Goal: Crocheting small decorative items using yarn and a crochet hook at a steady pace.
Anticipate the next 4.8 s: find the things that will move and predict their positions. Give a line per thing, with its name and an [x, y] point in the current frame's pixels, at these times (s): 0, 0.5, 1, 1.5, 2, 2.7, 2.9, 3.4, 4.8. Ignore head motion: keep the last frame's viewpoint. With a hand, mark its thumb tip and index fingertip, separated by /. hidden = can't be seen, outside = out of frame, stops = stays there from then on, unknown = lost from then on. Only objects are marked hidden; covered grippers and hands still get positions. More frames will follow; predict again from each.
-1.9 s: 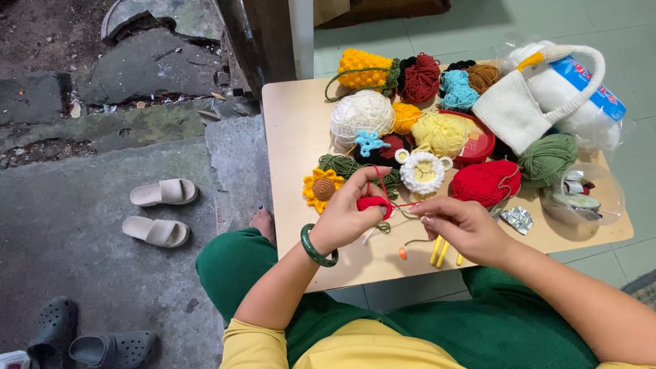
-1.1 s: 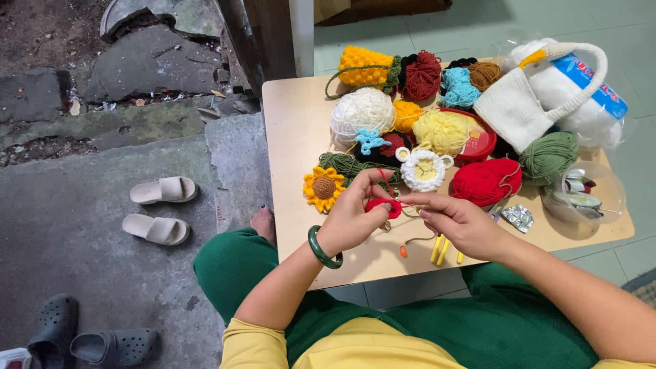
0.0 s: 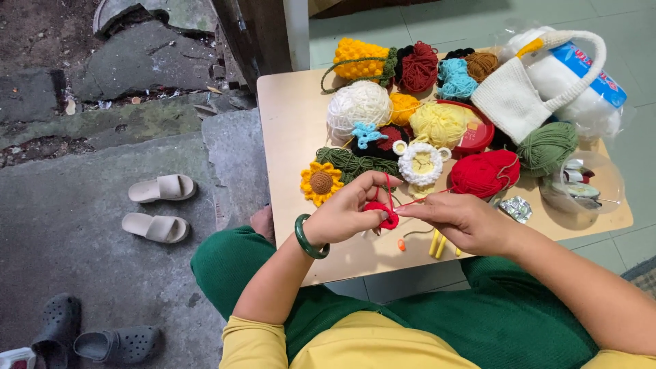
small red crochet piece: [382, 213] [382, 209] [385, 201] [382, 199] [381, 204] [387, 204] [382, 200] [383, 198] [376, 195]
left hand: [383, 217]/[397, 183] [385, 211]/[396, 176] [388, 202]/[390, 167] [384, 199]/[383, 162] [386, 206]/[389, 167] [390, 200]/[399, 181] [387, 198]/[387, 165] [390, 196]/[378, 166] [383, 199]/[378, 154]
right hand: [429, 214]/[399, 207] [427, 212]/[398, 202] [420, 212]/[398, 193] [420, 210]/[398, 190] [433, 211]/[402, 195] [432, 216]/[403, 199] [425, 211]/[400, 194] [419, 204]/[400, 187] [426, 207]/[402, 191]

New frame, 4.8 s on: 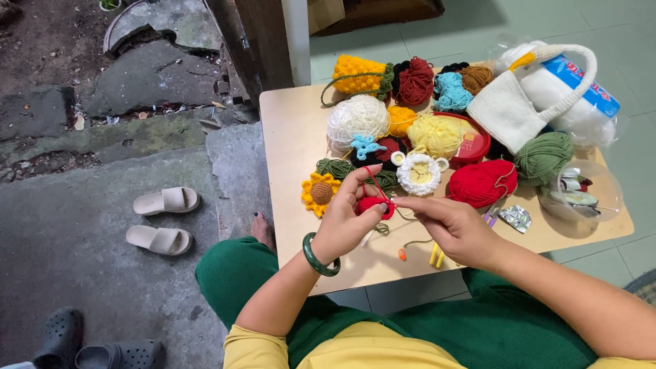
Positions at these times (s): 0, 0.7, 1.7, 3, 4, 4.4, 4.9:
small red crochet piece: [374, 205] [375, 210] [379, 207] [372, 206] [382, 212] stops
left hand: [380, 209]/[375, 165] [379, 216]/[387, 179] [389, 212]/[377, 170] [379, 215]/[386, 179] [384, 213]/[387, 182] [387, 217]/[392, 186] [386, 216]/[396, 187]

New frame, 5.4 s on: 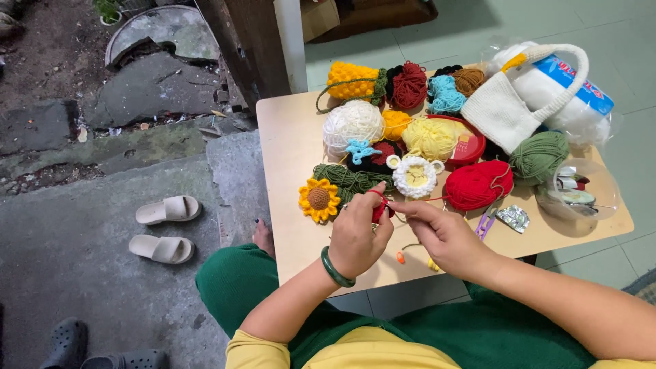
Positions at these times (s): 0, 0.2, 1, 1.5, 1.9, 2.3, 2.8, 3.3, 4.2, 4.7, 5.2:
small red crochet piece: [380, 211] [375, 210] [367, 208] [381, 210] [374, 210] [368, 214] [373, 213] [383, 215] [382, 220] [383, 220] [382, 209]
left hand: [382, 212]/[384, 195] [379, 209]/[375, 184] [374, 209]/[373, 175] [390, 214]/[379, 176] [382, 215]/[379, 177] [376, 220]/[384, 185] [379, 219]/[388, 190] [386, 218]/[389, 192] [382, 221]/[390, 197] [385, 217]/[395, 197] [388, 211]/[391, 186]
right hand: [413, 217]/[390, 202] [405, 216]/[388, 199] [419, 217]/[389, 202] [406, 215]/[387, 188] [413, 214]/[399, 197] [421, 221]/[404, 211] [421, 221]/[402, 208] [414, 216]/[393, 198] [425, 222]/[396, 208] [423, 225]/[395, 210] [417, 214]/[392, 199]

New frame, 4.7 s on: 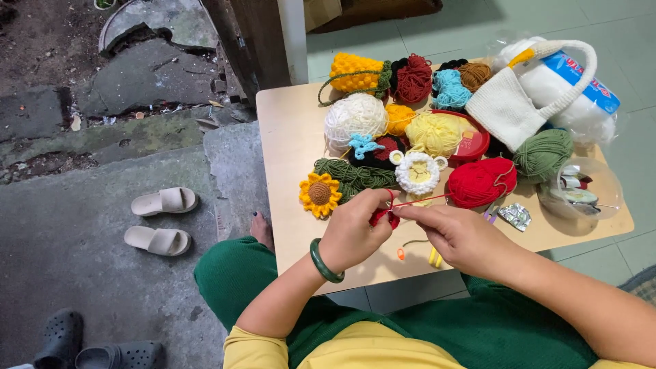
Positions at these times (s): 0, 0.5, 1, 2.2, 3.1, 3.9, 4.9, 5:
small red crochet piece: [384, 217] [384, 206] [385, 204] [378, 211] [374, 204] [368, 204] [389, 212] [388, 213]
left hand: [387, 215]/[397, 195] [390, 209]/[394, 183] [393, 209]/[380, 174] [384, 209]/[393, 184] [382, 211]/[383, 179] [377, 208]/[386, 181] [388, 215]/[394, 193] [389, 215]/[395, 194]
right hand: [425, 223]/[397, 208] [419, 212]/[394, 196] [411, 209]/[400, 191] [417, 220]/[391, 199] [415, 212]/[395, 197] [425, 217]/[399, 204] [421, 216]/[397, 196] [421, 215]/[397, 196]

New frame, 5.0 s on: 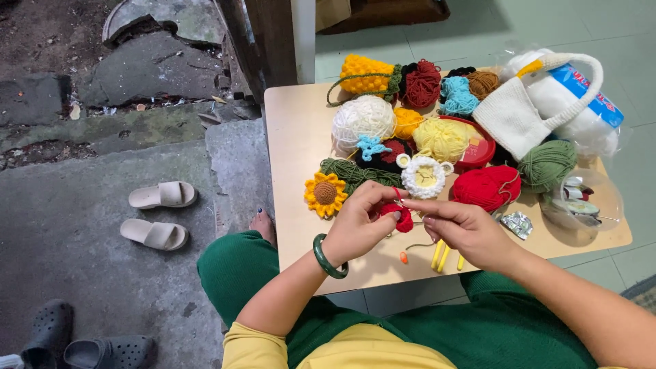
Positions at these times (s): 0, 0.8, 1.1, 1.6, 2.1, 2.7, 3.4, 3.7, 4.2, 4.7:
small red crochet piece: [396, 214] [395, 235] [393, 236] [391, 237] [390, 244] [387, 244] [395, 226] [397, 222] [401, 227] [403, 222]
yellow-handled crochet hook: [420, 214] [420, 227] [419, 229] [416, 230] [414, 235] [412, 236] [414, 218] [418, 218] stops
left hand: [397, 216]/[403, 196] [391, 227]/[401, 213] [389, 227]/[406, 219] [385, 229]/[404, 222] [385, 236]/[406, 232] [384, 238]/[408, 230] [393, 224]/[403, 207] [392, 221]/[403, 199] [398, 220]/[404, 204] [403, 218]/[408, 200]
right hand: [429, 218]/[405, 198] [436, 229]/[402, 218] [433, 231]/[400, 222] [439, 232]/[404, 221] [438, 239]/[401, 230] [436, 237]/[399, 233] [419, 228]/[401, 209] [425, 226]/[404, 208] [430, 230]/[409, 211] [432, 230]/[410, 209]

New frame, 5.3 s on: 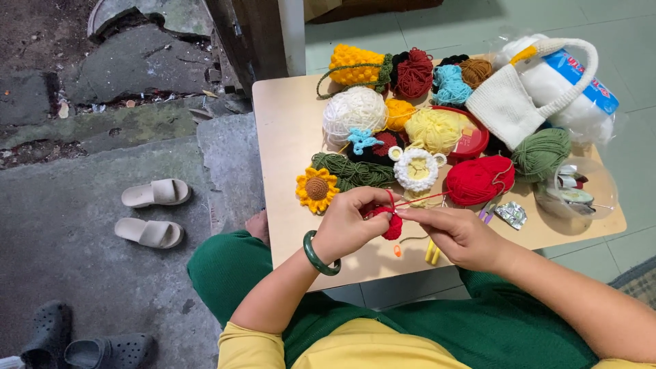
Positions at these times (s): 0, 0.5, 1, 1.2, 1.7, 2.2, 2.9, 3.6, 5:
small red crochet piece: [388, 222] [390, 214] [389, 207] [387, 204] [385, 203] [393, 201] [386, 204] [385, 214] [388, 203]
yellow-handled crochet hook: [413, 216] [413, 213] [413, 209] [412, 209] [411, 210] [412, 205] [411, 202] [418, 209] [409, 207]
left hand: [391, 217]/[396, 200] [391, 210]/[399, 196] [392, 204]/[402, 190] [390, 199]/[401, 189] [393, 199]/[386, 169] [397, 204]/[388, 174] [384, 201]/[382, 171] [389, 212]/[397, 179] [396, 207]/[394, 173]
right hand: [426, 225]/[401, 213] [430, 224]/[401, 205] [427, 224]/[405, 209] [417, 215]/[399, 202] [419, 219]/[403, 201] [418, 211]/[405, 194] [426, 212]/[403, 195] [429, 216]/[406, 201] [415, 212]/[397, 184]

